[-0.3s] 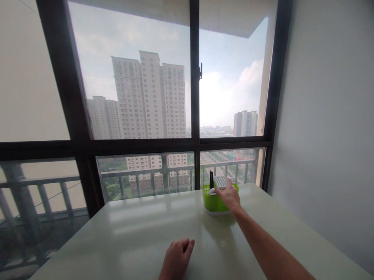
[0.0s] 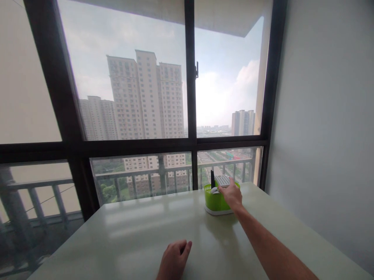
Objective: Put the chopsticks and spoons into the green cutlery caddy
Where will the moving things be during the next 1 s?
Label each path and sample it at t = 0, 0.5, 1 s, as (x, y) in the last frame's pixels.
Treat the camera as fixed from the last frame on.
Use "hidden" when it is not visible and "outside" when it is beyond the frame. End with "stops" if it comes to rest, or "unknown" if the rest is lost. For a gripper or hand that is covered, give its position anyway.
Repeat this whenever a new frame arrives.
green cutlery caddy with utensils: (221, 198) (236, 192) (249, 187)

